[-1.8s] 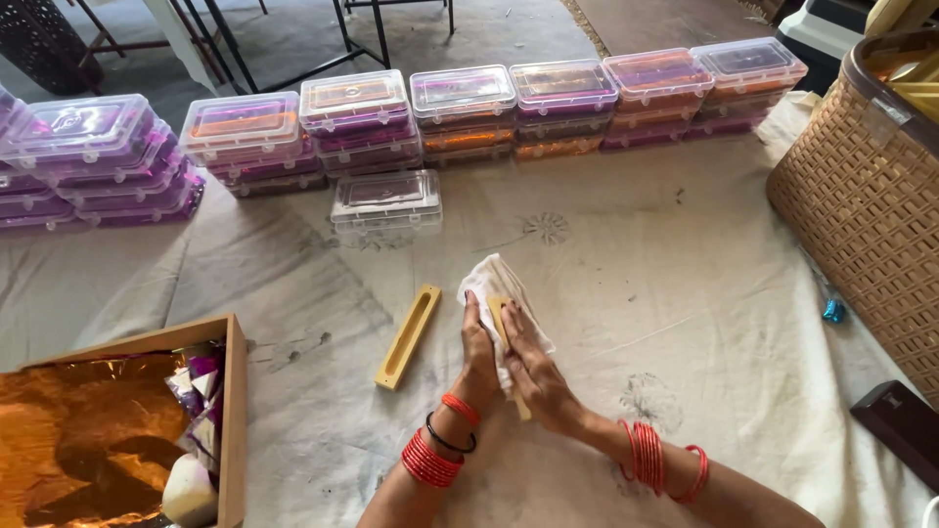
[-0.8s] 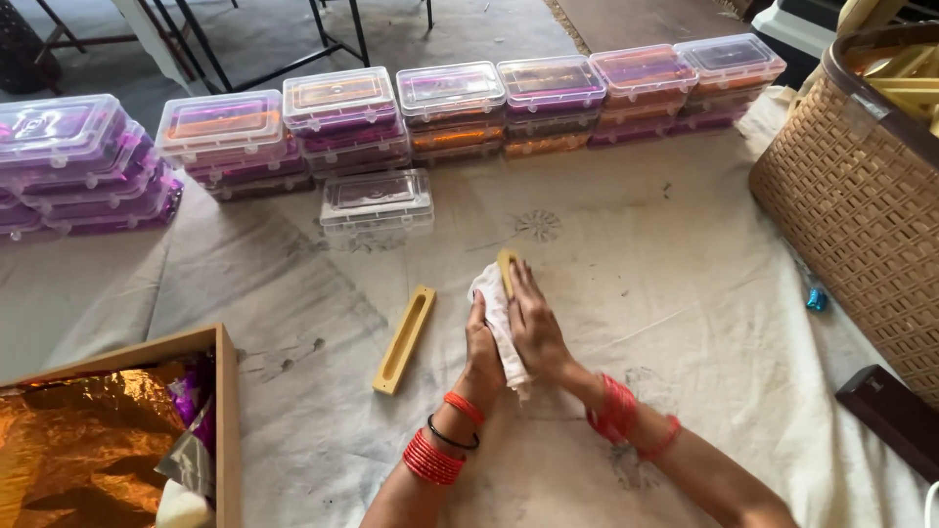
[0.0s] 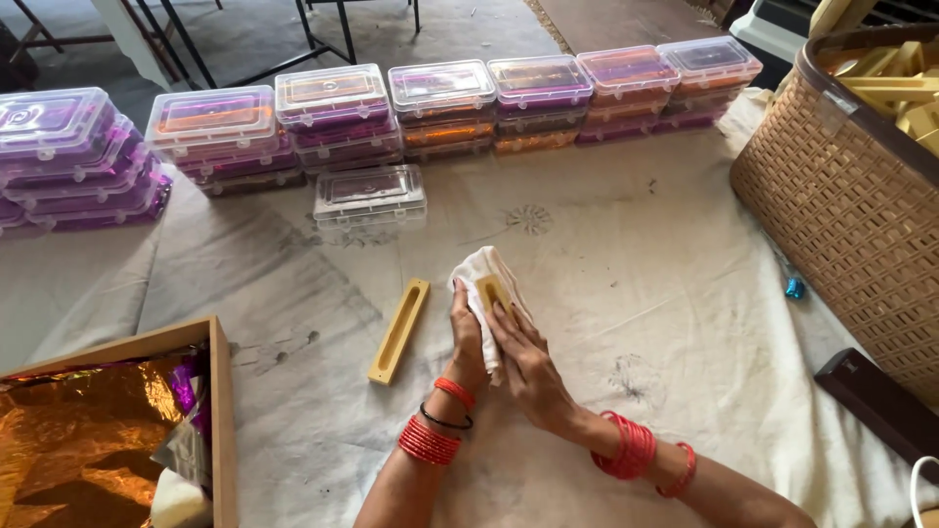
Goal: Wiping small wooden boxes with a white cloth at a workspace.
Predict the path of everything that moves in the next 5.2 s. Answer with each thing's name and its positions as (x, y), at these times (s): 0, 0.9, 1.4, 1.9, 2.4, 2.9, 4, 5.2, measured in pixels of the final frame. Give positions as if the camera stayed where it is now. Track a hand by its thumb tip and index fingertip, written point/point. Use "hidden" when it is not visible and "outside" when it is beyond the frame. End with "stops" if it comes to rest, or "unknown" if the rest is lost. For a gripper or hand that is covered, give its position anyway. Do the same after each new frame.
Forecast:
small slotted wooden box: (506, 324) (508, 333) (509, 337) (517, 269) (511, 257) (516, 270) (506, 327) (513, 284)
white cloth: (489, 305) (497, 301) (494, 305) (500, 316) (506, 321) (503, 315) (492, 309) (501, 319)
left hand: (457, 279)/(497, 268) (471, 276)/(506, 272) (472, 282)/(509, 271) (489, 287)/(513, 272) (487, 287)/(521, 273) (487, 286)/(515, 275) (457, 280)/(495, 269) (482, 287)/(514, 276)
right hand: (507, 351)/(499, 311) (513, 359)/(521, 309) (512, 363)/(521, 308) (517, 285)/(528, 241) (514, 268)/(514, 230) (513, 290)/(512, 252) (508, 363)/(497, 317) (514, 297)/(512, 256)

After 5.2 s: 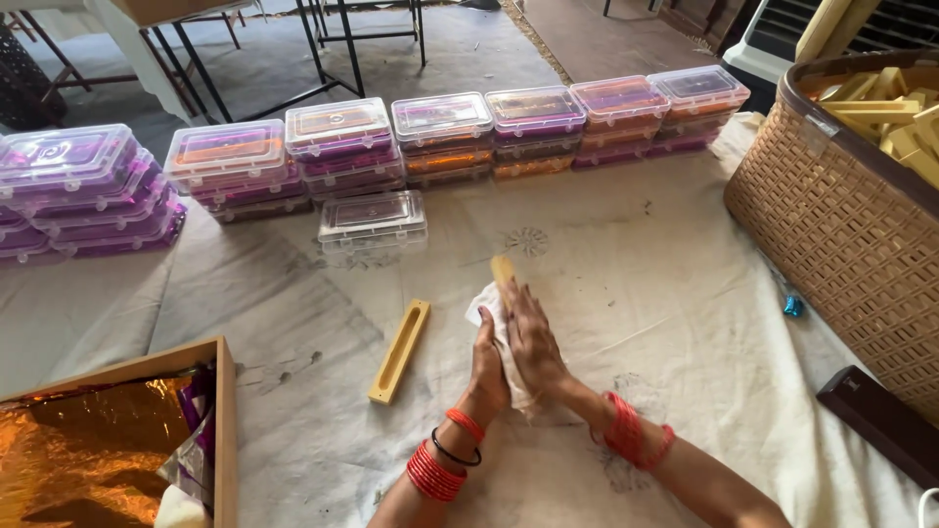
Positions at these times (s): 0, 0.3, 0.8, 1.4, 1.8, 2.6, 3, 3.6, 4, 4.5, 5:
small slotted wooden box: (512, 307) (506, 347) (527, 275) (503, 327) (508, 360) (502, 285) (504, 339) (502, 334) (503, 312) (509, 342) (514, 301)
left hand: (482, 309)/(514, 299) (455, 305)/(499, 300) (461, 304)/(506, 294) (461, 307)/(505, 295) (459, 305)/(500, 294) (466, 302)/(502, 287) (463, 304)/(503, 293) (465, 302)/(503, 293) (472, 302)/(513, 292) (461, 304)/(507, 297) (475, 302)/(514, 289)
right hand: (513, 319)/(511, 279) (519, 375)/(497, 336) (544, 275)/(540, 254) (505, 343)/(514, 301) (514, 377)/(511, 334) (501, 302)/(501, 263) (509, 366)/(497, 325) (505, 355)/(490, 311) (501, 329)/(485, 302) (513, 356)/(494, 333) (512, 282)/(517, 254)

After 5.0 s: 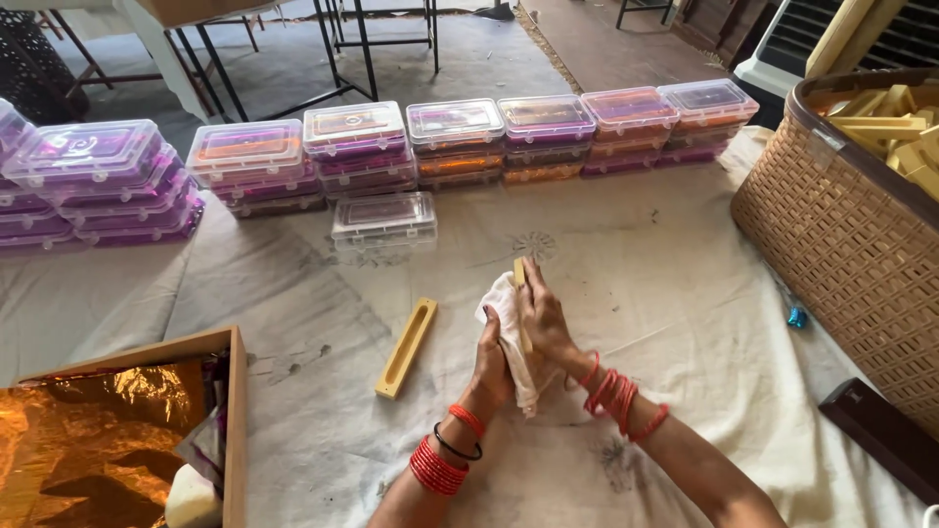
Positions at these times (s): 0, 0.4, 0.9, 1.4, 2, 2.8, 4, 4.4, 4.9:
small slotted wooden box: (524, 307) (517, 325) (516, 359) (557, 280) (520, 307) (534, 311) (521, 373) (542, 284) (555, 293)
white cloth: (515, 340) (508, 334) (512, 329) (529, 338) (513, 339) (520, 346) (509, 332) (531, 355) (533, 347)
right hand: (522, 288)/(528, 259) (517, 321)/(519, 281) (518, 349)/(518, 303) (553, 273)/(570, 247) (515, 346)/(511, 296) (533, 316)/(530, 278) (524, 385)/(518, 337) (540, 288)/(555, 244) (549, 297)/(574, 250)

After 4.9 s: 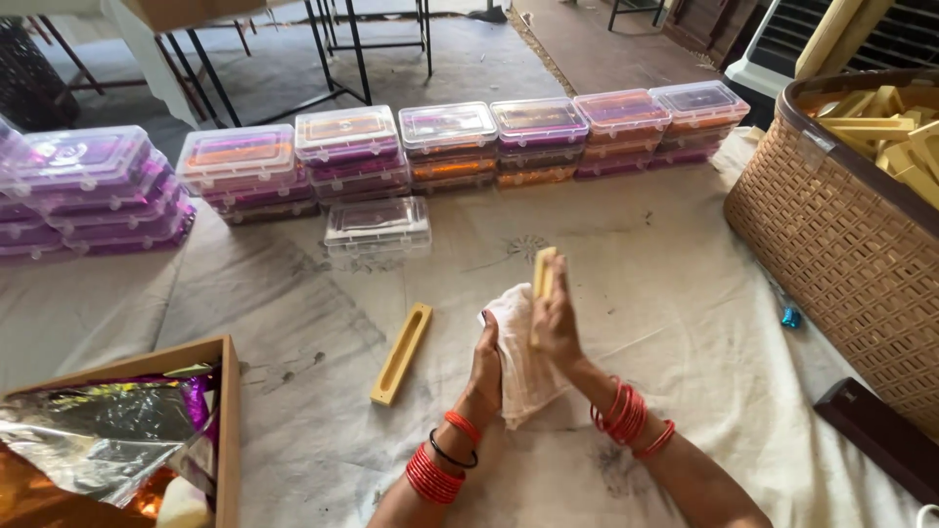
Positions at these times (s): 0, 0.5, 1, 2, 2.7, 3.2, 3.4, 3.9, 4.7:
small slotted wooden box: (541, 298) (486, 327) (534, 310) (505, 324) (472, 347) (501, 327) (475, 348) (476, 347) (522, 299)
white cloth: (521, 352) (495, 336) (521, 350) (503, 348) (475, 324) (492, 334) (476, 326) (475, 335) (488, 338)
left hand: (482, 310)/(525, 302) (453, 309)/(493, 298) (500, 324)/(529, 319) (488, 317)/(513, 310) (435, 307)/(470, 296) (469, 317)/(503, 309) (434, 309)/(471, 303) (434, 313)/(470, 299) (449, 309)/(493, 298)
right hand: (536, 302)/(559, 255) (498, 344)/(491, 304) (532, 320)/(542, 283) (504, 340)/(506, 298) (478, 374)/(476, 325) (511, 339)/(523, 297) (477, 371)/(474, 326) (482, 361)/(485, 317) (525, 315)/(523, 281)

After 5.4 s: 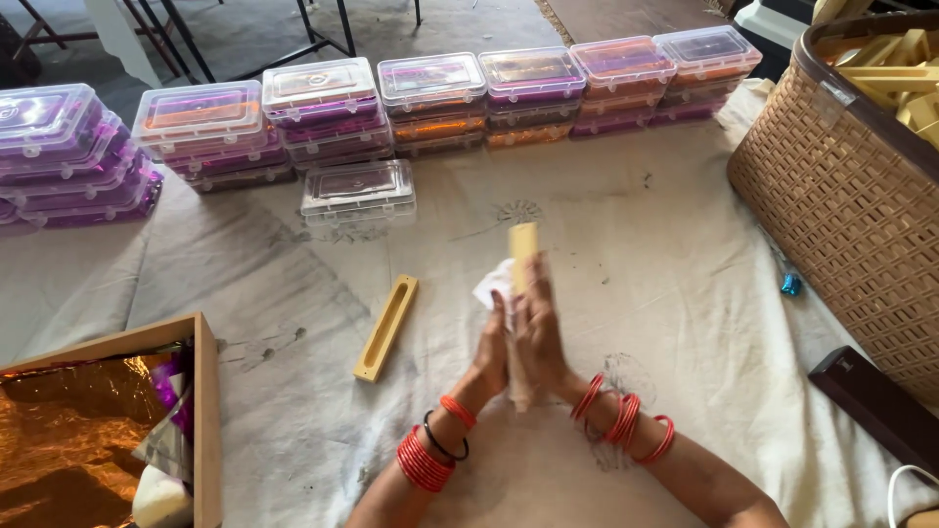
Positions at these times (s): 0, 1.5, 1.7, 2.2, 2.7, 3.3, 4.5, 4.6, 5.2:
small slotted wooden box: (525, 276) (475, 311) (520, 275) (484, 306) (482, 314) (501, 298) (550, 265) (521, 281) (570, 285)
white cloth: (509, 326) (474, 295) (498, 315) (473, 301) (479, 298) (487, 308) (518, 333) (497, 318) (539, 338)
left hand: (485, 297)/(520, 300) (430, 276)/(472, 264) (465, 285)/(505, 278) (432, 277)/(474, 264) (432, 275)/(477, 262) (454, 280)/(493, 274) (491, 294)/(529, 287) (472, 286)/(510, 281) (530, 315)/(553, 302)
right hand: (524, 299)/(537, 256) (490, 351)/(474, 299) (529, 301)/(532, 252) (490, 332)/(490, 283) (507, 321)/(515, 272) (525, 310)/(542, 264) (549, 285)/(553, 246) (530, 304)/(544, 260) (564, 278)/(589, 243)

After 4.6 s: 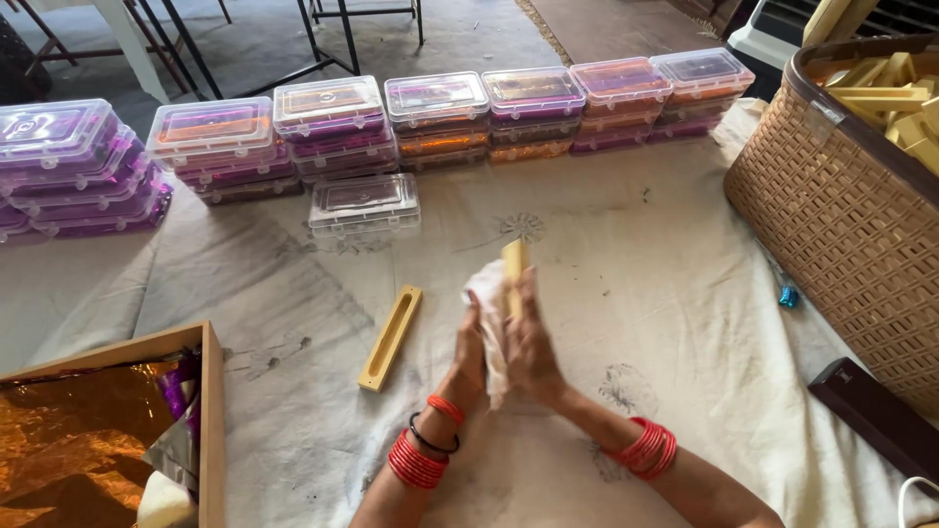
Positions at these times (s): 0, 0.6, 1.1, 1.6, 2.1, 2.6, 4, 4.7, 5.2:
small slotted wooden box: (516, 289) (565, 293) (509, 317) (476, 341) (508, 315) (552, 286) (568, 277) (506, 296) (472, 320)
white cloth: (493, 326) (535, 345) (501, 326) (482, 313) (498, 322) (525, 344) (520, 331) (494, 331) (466, 318)
left hand: (469, 293)/(506, 289) (525, 322)/(548, 310) (477, 300)/(507, 292) (437, 290)/(484, 279) (478, 303)/(503, 289) (509, 318)/(539, 311) (476, 295)/(521, 292) (467, 305)/(502, 295) (423, 291)/(459, 276)
right hand: (525, 312)/(539, 268) (559, 286)/(583, 252) (512, 318)/(521, 273) (531, 306)/(545, 266) (505, 323)/(516, 278) (551, 285)/(567, 256) (567, 269)/(584, 239) (511, 310)/(519, 266) (487, 340)/(480, 295)

